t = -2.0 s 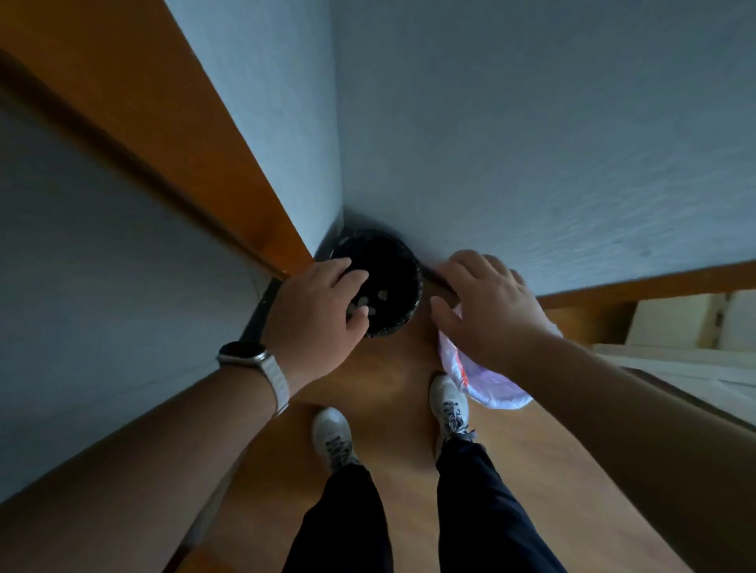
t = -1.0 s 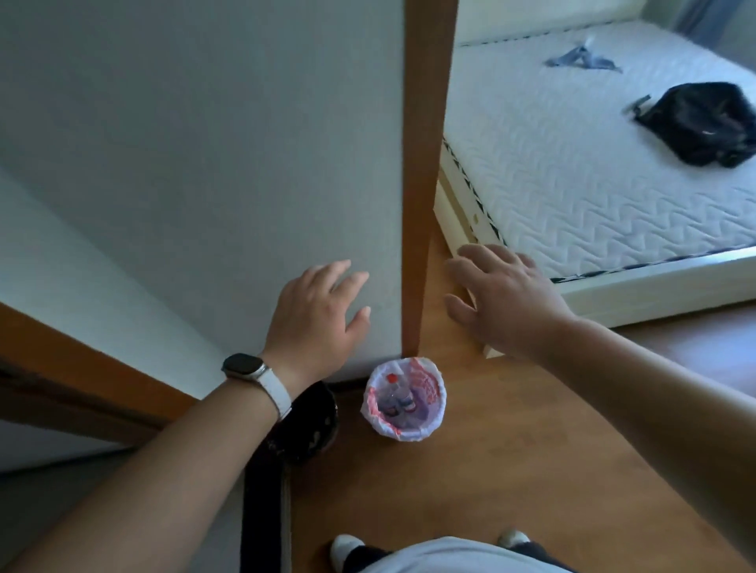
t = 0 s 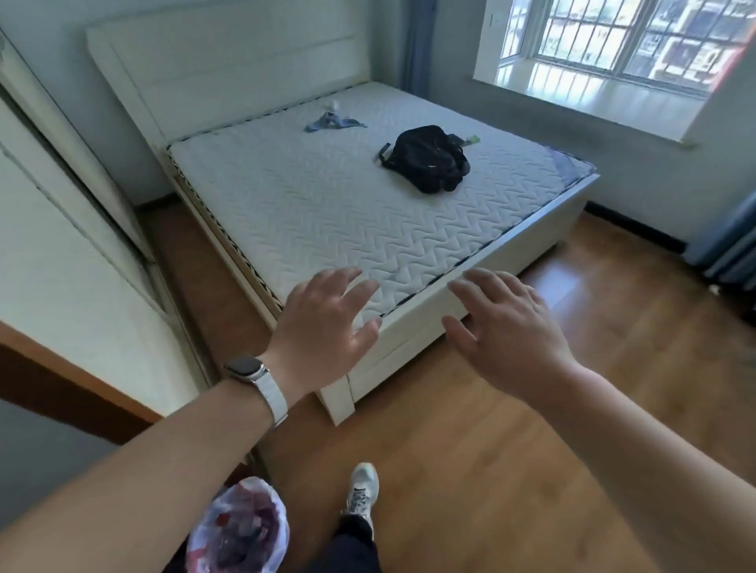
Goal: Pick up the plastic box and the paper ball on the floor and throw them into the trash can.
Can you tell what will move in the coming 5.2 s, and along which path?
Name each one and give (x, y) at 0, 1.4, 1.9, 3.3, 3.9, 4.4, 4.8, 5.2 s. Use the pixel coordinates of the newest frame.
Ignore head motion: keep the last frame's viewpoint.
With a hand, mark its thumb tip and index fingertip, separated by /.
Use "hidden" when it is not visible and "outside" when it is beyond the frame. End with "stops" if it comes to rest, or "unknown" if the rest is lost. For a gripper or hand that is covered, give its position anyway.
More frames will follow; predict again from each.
left hand: (375, 320)/(370, 286) (571, 143)/(579, 128) (685, 136)/(700, 119) outside outside outside outside outside
right hand: (448, 319)/(454, 290) (631, 155)/(646, 151) (755, 147)/outside outside outside outside outside outside

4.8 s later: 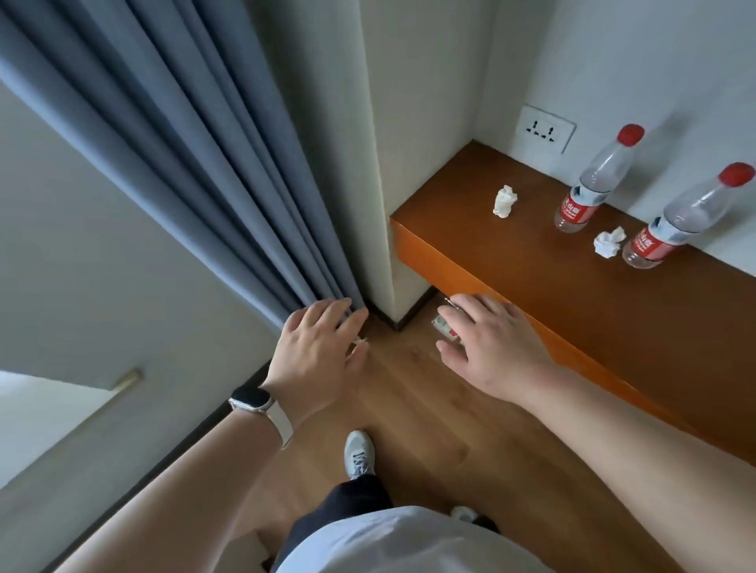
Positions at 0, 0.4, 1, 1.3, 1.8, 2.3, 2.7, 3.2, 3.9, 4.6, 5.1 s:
crumpled white paper ball: (359, 341) (359, 341) (359, 341) (359, 341) (359, 341) (373, 348) (381, 356) (382, 338) (360, 281) (521, 325) outside
clear plastic box with label: (445, 327) (445, 327) (445, 327) (445, 327) (445, 327) (442, 329) (428, 337) (420, 327) (428, 283) (634, 399) outside
left hand: (362, 341)/(359, 315) (322, 305)/(324, 291) (367, 352)/(366, 334) (370, 356)/(369, 342) (366, 354)/(362, 341) (371, 352)/(371, 345) (381, 358)/(381, 352) (382, 342)/(382, 331) (359, 284)/(363, 275) (518, 337)/(534, 319) outside
right hand: (443, 342)/(447, 316) (390, 312)/(401, 294) (408, 345)/(414, 331) (413, 351)/(417, 338) (432, 346)/(436, 332) (439, 340)/(447, 322) (427, 347)/(434, 331) (418, 339)/(429, 317) (411, 299)/(442, 266) (585, 423)/(693, 401) outside

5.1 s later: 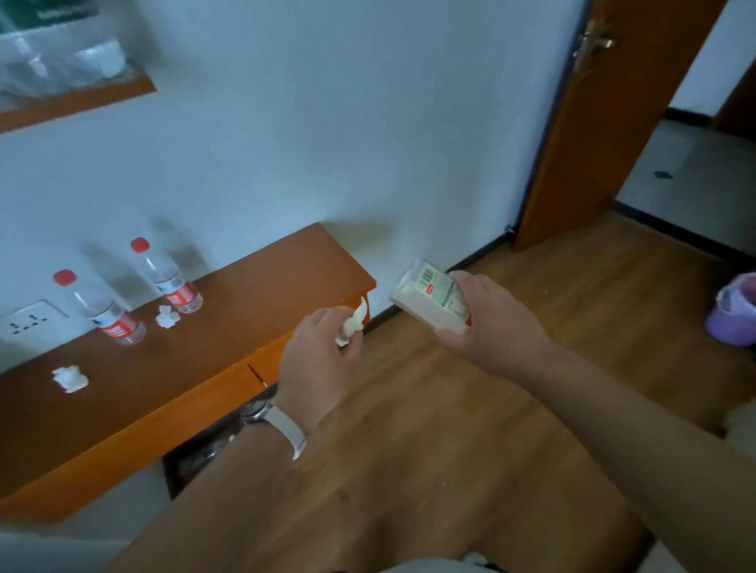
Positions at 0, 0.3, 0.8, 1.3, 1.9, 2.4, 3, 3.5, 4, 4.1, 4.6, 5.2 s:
crumpled white paper ball: (352, 324) (491, 281) (610, 216) (598, 147) (664, 132) outside outside outside outside outside outside outside
clear plastic box with label: (433, 299) (578, 273) (696, 235) (667, 152) (734, 150) outside outside outside outside outside outside outside
left hand: (356, 330)/(353, 312) (492, 287)/(493, 272) (611, 224)/(605, 213) (599, 152)/(600, 147) (665, 138)/(666, 132) outside outside outside outside outside outside outside
right hand: (434, 330)/(450, 273) (573, 306)/(601, 251) (684, 261)/(728, 221) (655, 173)/(692, 139) (716, 168)/outside outside outside outside outside outside outside outside

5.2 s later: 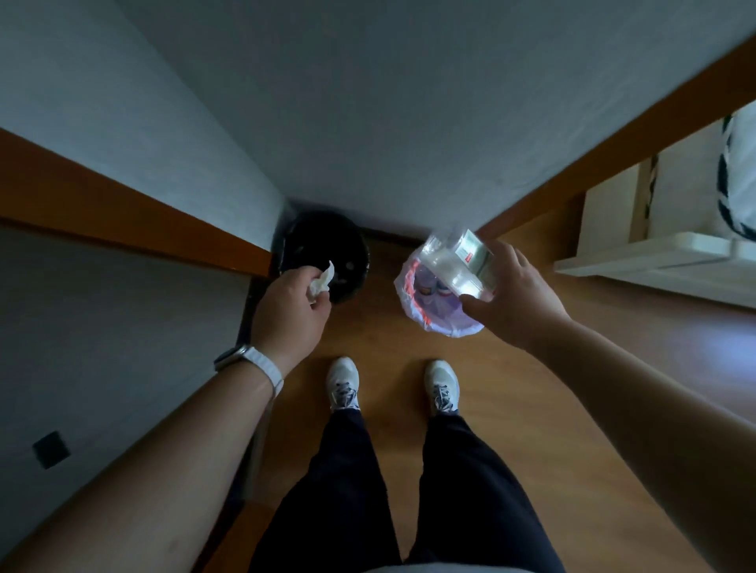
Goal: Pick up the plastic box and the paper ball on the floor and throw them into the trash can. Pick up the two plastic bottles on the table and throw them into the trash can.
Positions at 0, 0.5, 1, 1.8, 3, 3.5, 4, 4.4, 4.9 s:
crumpled white paper ball: (320, 282) (331, 274) (347, 277) hidden hidden hidden hidden hidden hidden
clear plastic box with label: (457, 265) (437, 279) (438, 296) hidden hidden hidden hidden hidden hidden
left hand: (326, 291)/(322, 277) (334, 279)/(333, 272) (345, 282)/(342, 270) (371, 233)/(374, 185) unknown
right hand: (460, 297)/(483, 242) (435, 300)/(452, 274) (436, 311)/(446, 292) (494, 263)/(520, 227) unknown

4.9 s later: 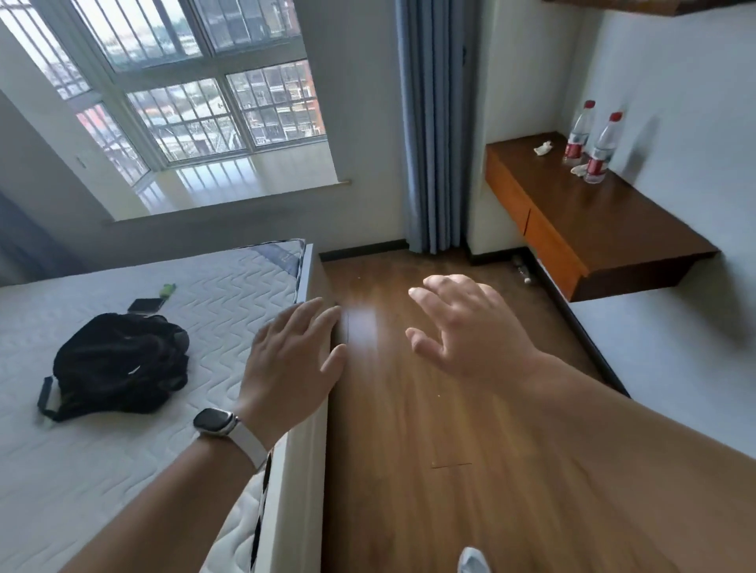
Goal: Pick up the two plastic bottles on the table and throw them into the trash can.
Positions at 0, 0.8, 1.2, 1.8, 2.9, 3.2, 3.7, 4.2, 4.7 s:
red-capped plastic bottle: (602, 149) (602, 149) (602, 149) (602, 149) (602, 149) (602, 149) (602, 149) (608, 147) (616, 139)
left hand: (339, 349)/(332, 312) (402, 202)/(401, 185) (391, 161)/(392, 144) (432, 135)/(435, 123) (543, 108)/(554, 100) (554, 111)/(565, 105) (577, 113)/(581, 107) (589, 122)/(594, 118) (592, 116)/(600, 105)
right hand: (415, 332)/(421, 298) (452, 193)/(464, 185) (427, 149)/(441, 144) (461, 130)/(472, 128) (565, 108)/(578, 113) (577, 113)/(595, 113) (590, 124)/(620, 126) (604, 127)/(618, 128) (606, 120)/(627, 119)

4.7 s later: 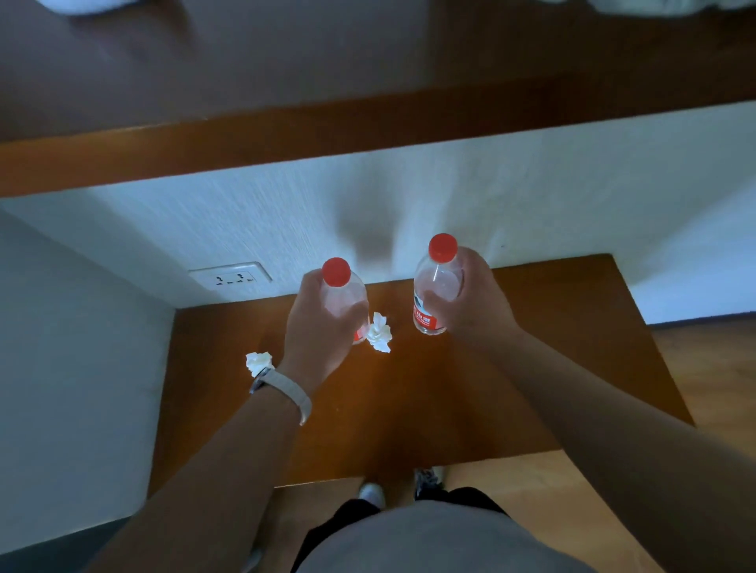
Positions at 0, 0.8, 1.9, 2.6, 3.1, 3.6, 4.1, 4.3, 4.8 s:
red-capped plastic bottle: (345, 302) (513, 378) outside outside outside outside outside outside outside
red-capped plastic bottle: (436, 286) (639, 418) outside outside outside outside outside outside outside
left hand: (366, 304)/(337, 274) (559, 401)/(545, 349) outside outside outside outside outside unknown
right hand: (421, 292)/(442, 259) (624, 422)/(697, 396) unknown

